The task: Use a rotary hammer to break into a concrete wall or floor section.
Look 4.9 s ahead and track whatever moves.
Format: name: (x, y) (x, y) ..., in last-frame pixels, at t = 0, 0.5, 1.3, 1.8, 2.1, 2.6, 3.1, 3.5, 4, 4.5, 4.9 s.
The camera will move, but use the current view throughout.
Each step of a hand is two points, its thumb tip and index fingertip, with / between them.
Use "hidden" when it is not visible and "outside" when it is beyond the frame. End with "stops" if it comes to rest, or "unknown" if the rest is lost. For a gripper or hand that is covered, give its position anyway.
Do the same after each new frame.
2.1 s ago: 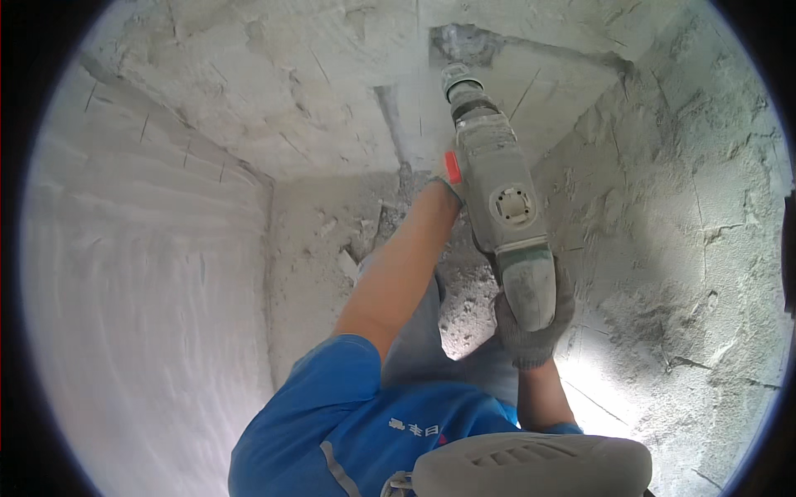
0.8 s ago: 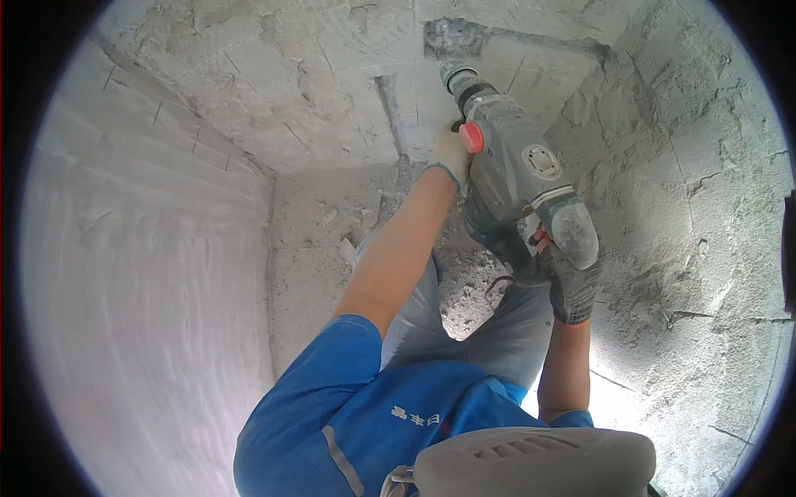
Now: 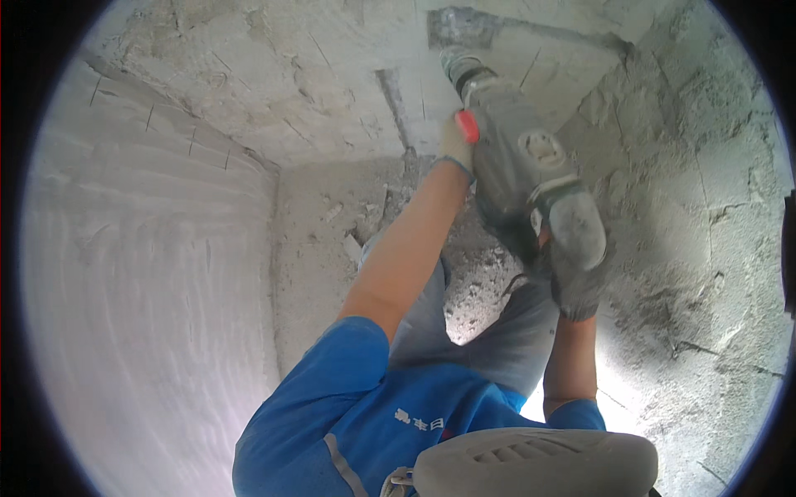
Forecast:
dusty gray rotary hammer: (522, 159) (511, 164) (494, 170) (528, 172) (539, 170) (527, 166) (538, 174) (534, 150) (497, 166) (540, 173) (505, 169)
left hand: (472, 112)/(485, 110) (470, 112)/(486, 107) (465, 117)/(489, 112) (479, 119)/(495, 118) (486, 122)/(493, 119) (476, 110)/(497, 104) (477, 121)/(494, 117) (483, 111)/(503, 105) (475, 110)/(496, 108) (508, 114)/(526, 118) (512, 117)/(522, 126)
right hand: (547, 239)/(566, 219) (527, 251)/(559, 216) (488, 275)/(529, 228) (563, 260)/(574, 238) (575, 239)/(581, 221) (552, 244)/(575, 217) (569, 248)/(574, 231) (561, 246)/(584, 211) (500, 271)/(537, 213) (538, 288)/(577, 248) (496, 271)/(530, 232)

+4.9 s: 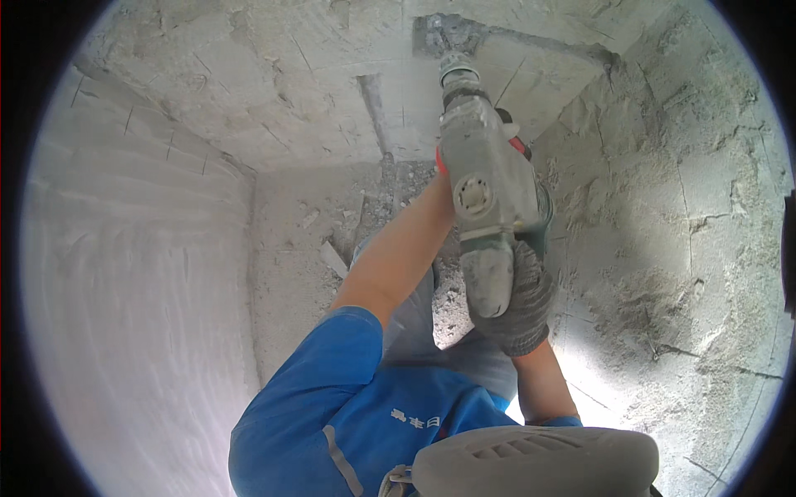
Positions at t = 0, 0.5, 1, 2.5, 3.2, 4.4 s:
dusty gray rotary hammer: (485, 178) (495, 159) (506, 166) (490, 178) (507, 169) (513, 190)
left hand: (492, 125)/(502, 134) (483, 120)/(497, 122) (477, 122)/(499, 118) (496, 123)/(505, 124) (471, 115)/(501, 106) (483, 122)/(496, 123)
right hand: (477, 279)/(511, 241) (494, 277)/(543, 227) (519, 268)/(558, 200) (473, 286)/(518, 234) (565, 267)/(564, 220) (513, 305)/(543, 280)

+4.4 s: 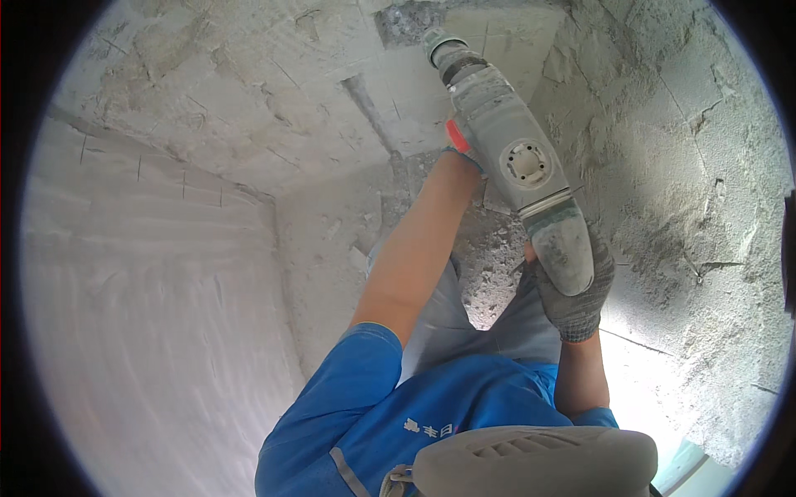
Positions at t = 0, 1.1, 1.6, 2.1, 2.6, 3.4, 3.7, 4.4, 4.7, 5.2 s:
dusty gray rotary hammer: (510, 147) (476, 151) (479, 152) (482, 144) (503, 125) (494, 141) (498, 142) (483, 140) (500, 156) (494, 139)
left hand: (468, 94)/(481, 92) (499, 88)/(498, 100) (500, 92)/(505, 105) (501, 75)/(506, 80) (470, 79)/(485, 72) (504, 93)/(509, 93) (472, 97)/(502, 88) (440, 132)/(490, 104) (502, 102)/(513, 109) (450, 113)/(500, 76)
right hand: (535, 258)/(559, 224) (477, 272)/(503, 223) (481, 268)/(503, 216) (483, 255)/(506, 210) (524, 236)/(539, 193) (495, 248)/(514, 206) (501, 255)/(520, 215) (479, 256)/(502, 206) (503, 268)/(519, 229) (501, 250)/(523, 207)

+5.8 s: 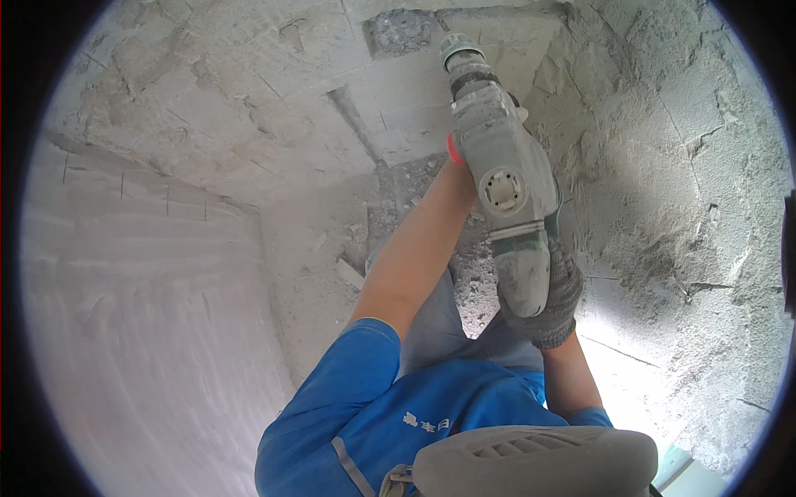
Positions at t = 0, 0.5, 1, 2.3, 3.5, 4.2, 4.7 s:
dusty gray rotary hammer: (502, 169) (494, 163) (504, 158) (513, 165) (516, 151) (510, 157) (501, 144)
left hand: (489, 108)/(503, 107) (471, 107)/(495, 113) (477, 109)/(513, 102) (503, 112)/(502, 108) (485, 97)/(495, 97) (480, 97)/(493, 97) (476, 97)/(489, 96)
right hand: (504, 281)/(525, 248) (502, 272)/(521, 233) (507, 268)/(523, 236) (512, 280)/(532, 249) (532, 256)/(556, 221) (527, 269)/(549, 230) (521, 255)/(537, 215)

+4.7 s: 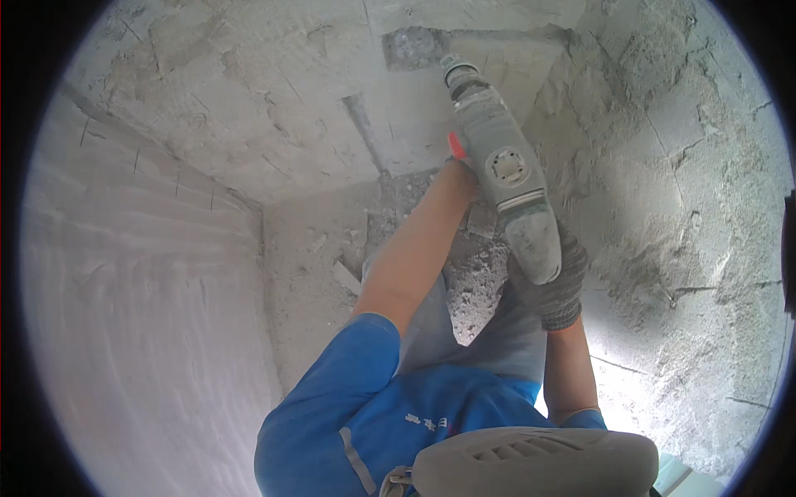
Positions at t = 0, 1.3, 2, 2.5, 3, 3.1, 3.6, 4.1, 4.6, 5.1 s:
dusty gray rotary hammer: (500, 157) (495, 153) (597, 341) outside outside outside (483, 456) (501, 421) (485, 426) (511, 415)
left hand: (481, 113)/(492, 113) (473, 105)/(490, 105) (281, 453)/(284, 429) unknown
right hand: (513, 257)/(529, 221) (514, 254)/(538, 217) (617, 372)/(624, 365) outside outside outside (469, 487)/(478, 483) (487, 455)/(496, 447) (476, 460)/(482, 455) (498, 451)/(509, 441)

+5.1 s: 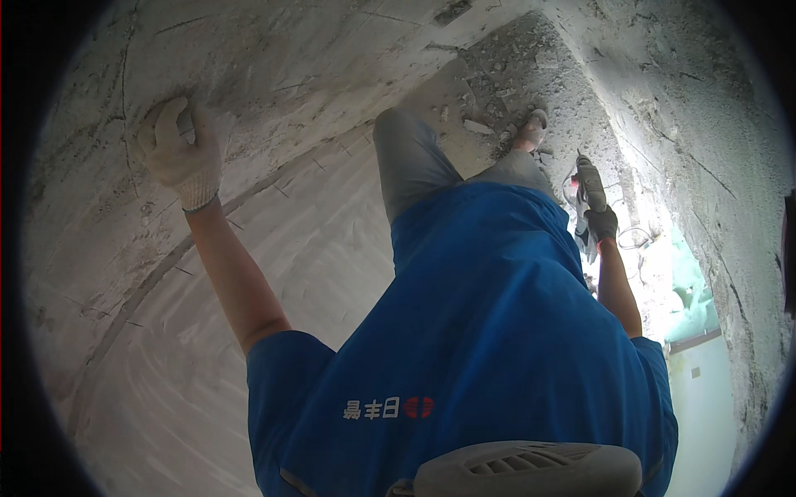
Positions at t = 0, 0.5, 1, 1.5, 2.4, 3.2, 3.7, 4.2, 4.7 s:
dusty gray rotary hammer: (590, 193) (585, 190) (584, 190) (582, 191) (580, 194) (563, 258) (546, 291) (547, 284) (577, 216)
left hand: (195, 104)/(183, 97) (193, 104)/(180, 99) (193, 103)/(182, 97) (195, 101)/(183, 97) (199, 100)/(185, 96) (194, 71)/(186, 73) (203, 79)/(193, 79) (201, 75)/(193, 76) (483, 148)/(490, 141)
right hand: (586, 212)/(593, 207) (587, 210)/(592, 204) (585, 212)/(589, 205) (582, 214)/(586, 207) (577, 220)/(584, 213) (554, 273)/(563, 266) (540, 281)/(551, 279) (539, 293)/(550, 289) (568, 256)/(580, 244)

